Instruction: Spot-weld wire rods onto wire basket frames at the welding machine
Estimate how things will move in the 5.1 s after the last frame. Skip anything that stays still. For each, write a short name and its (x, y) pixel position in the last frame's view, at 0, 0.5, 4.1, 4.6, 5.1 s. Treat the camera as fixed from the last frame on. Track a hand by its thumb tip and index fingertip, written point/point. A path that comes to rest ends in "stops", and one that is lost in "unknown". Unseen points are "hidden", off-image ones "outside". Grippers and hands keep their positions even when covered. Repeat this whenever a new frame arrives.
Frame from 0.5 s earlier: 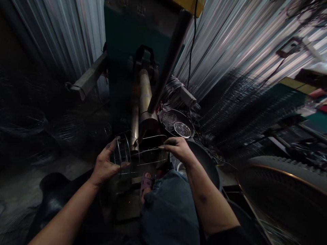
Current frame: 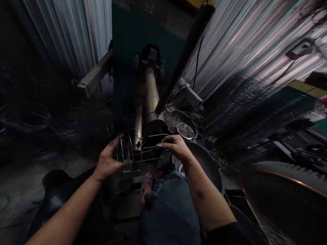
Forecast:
round wire basket frame: (129, 154) (130, 150) hidden (133, 166) (133, 161)
U-shaped wire rod handle: (153, 141) (155, 138) (158, 155) (155, 152) (154, 145)
right hand: (157, 147)/(161, 147) (158, 141)/(160, 142) (155, 158)/(152, 154) (155, 150)/(155, 151) (151, 144)/(150, 145)

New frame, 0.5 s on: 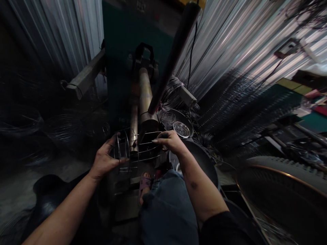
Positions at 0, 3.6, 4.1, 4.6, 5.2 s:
round wire basket frame: (126, 151) hidden (129, 168) (128, 162) (128, 157)
U-shaped wire rod handle: (151, 138) (154, 155) (151, 153) (150, 145) (150, 140)
right hand: (153, 141)/(156, 143) (151, 158)/(148, 154) (151, 150)/(151, 152) (147, 144)/(146, 146) (146, 139)/(145, 141)

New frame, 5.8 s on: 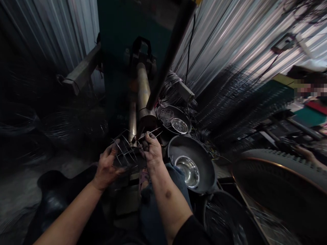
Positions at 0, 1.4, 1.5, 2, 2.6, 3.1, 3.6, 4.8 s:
round wire basket frame: (126, 151) (124, 148) (124, 147) (122, 145) (122, 152) (115, 177) (124, 160) (124, 149)
U-shaped wire rod handle: (148, 135) (147, 134) (147, 133) (147, 130) (146, 133) (144, 152) (149, 142) (152, 137)
left hand: (130, 163)/(119, 140) (129, 160)/(114, 137) (128, 158)/(116, 137) (126, 157)/(127, 144) (125, 167)/(110, 144) (115, 191)/(100, 170) (128, 176)/(113, 152) (125, 166)/(115, 142)
right hand: (144, 134)/(143, 136) (147, 131)/(146, 133) (146, 129)/(146, 131) (146, 126)/(145, 129) (144, 134)/(144, 135) (141, 161)/(138, 152) (147, 135)/(146, 137) (149, 130)/(149, 132)

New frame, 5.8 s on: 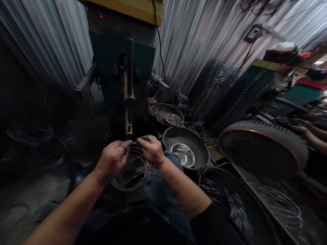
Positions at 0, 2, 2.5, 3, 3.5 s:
U-shaped wire rod handle: (134, 143) (131, 126) stops
left hand: (130, 148)/(133, 141) (125, 129)/(126, 131) (125, 129)/(127, 130) (121, 128)/(120, 127) (121, 128)/(119, 126)
right hand: (143, 142)/(137, 139) (137, 128)/(133, 127) (137, 127)/(134, 125) (138, 128)/(140, 127) (140, 127)/(142, 127)

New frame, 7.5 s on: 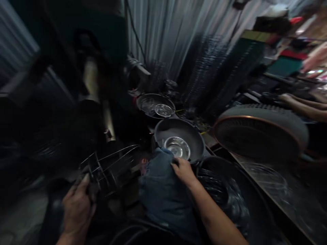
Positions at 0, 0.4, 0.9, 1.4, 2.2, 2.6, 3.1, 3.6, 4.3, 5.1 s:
round wire basket frame: (97, 176) (87, 180) (84, 172) (81, 161) (82, 160) (82, 160) (81, 161) (80, 158) (70, 175) (98, 185)
U-shaped wire rod handle: (123, 152) (115, 154) (113, 151) (109, 139) (110, 137) (110, 136) (110, 137) (106, 134) (111, 154) (119, 144)
left hand: (85, 178)/(87, 181) (79, 180)/(82, 182) (77, 176)/(78, 169) (73, 160)/(76, 155) (74, 155)/(78, 156) (74, 155)/(78, 159) (73, 156)/(78, 154) (72, 154)/(77, 158) (89, 199)/(86, 185) (67, 188)/(69, 196)
right hand: (173, 164)/(171, 162) (128, 158)/(128, 158) (108, 157)/(116, 158) (105, 143)/(112, 144) (109, 139)/(112, 140) (109, 139)/(111, 140) (108, 139)/(110, 140) (96, 156)/(101, 152) (100, 192)/(102, 186) (126, 184)/(129, 185)

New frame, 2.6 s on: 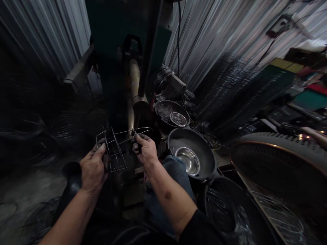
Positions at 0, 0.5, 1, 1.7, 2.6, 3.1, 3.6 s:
round wire basket frame: (111, 150) (110, 150) (109, 148) (99, 162) (115, 177) (99, 200) (94, 201)
U-shaped wire rod handle: (137, 133) (137, 134) (134, 130) (134, 150) (139, 142) (51, 190) (41, 193)
left hand: (107, 144)/(106, 148) (107, 144)/(106, 144) (105, 142)/(105, 147) (113, 188)/(113, 175) (90, 172)/(91, 181) (72, 196)/(63, 219) (64, 202)/(61, 215)
right hand: (135, 135)/(136, 137) (135, 136)/(135, 137) (124, 149)/(125, 146) (121, 184)/(119, 179) (139, 182)/(139, 184) (135, 194)/(134, 193) (133, 197)/(132, 196)

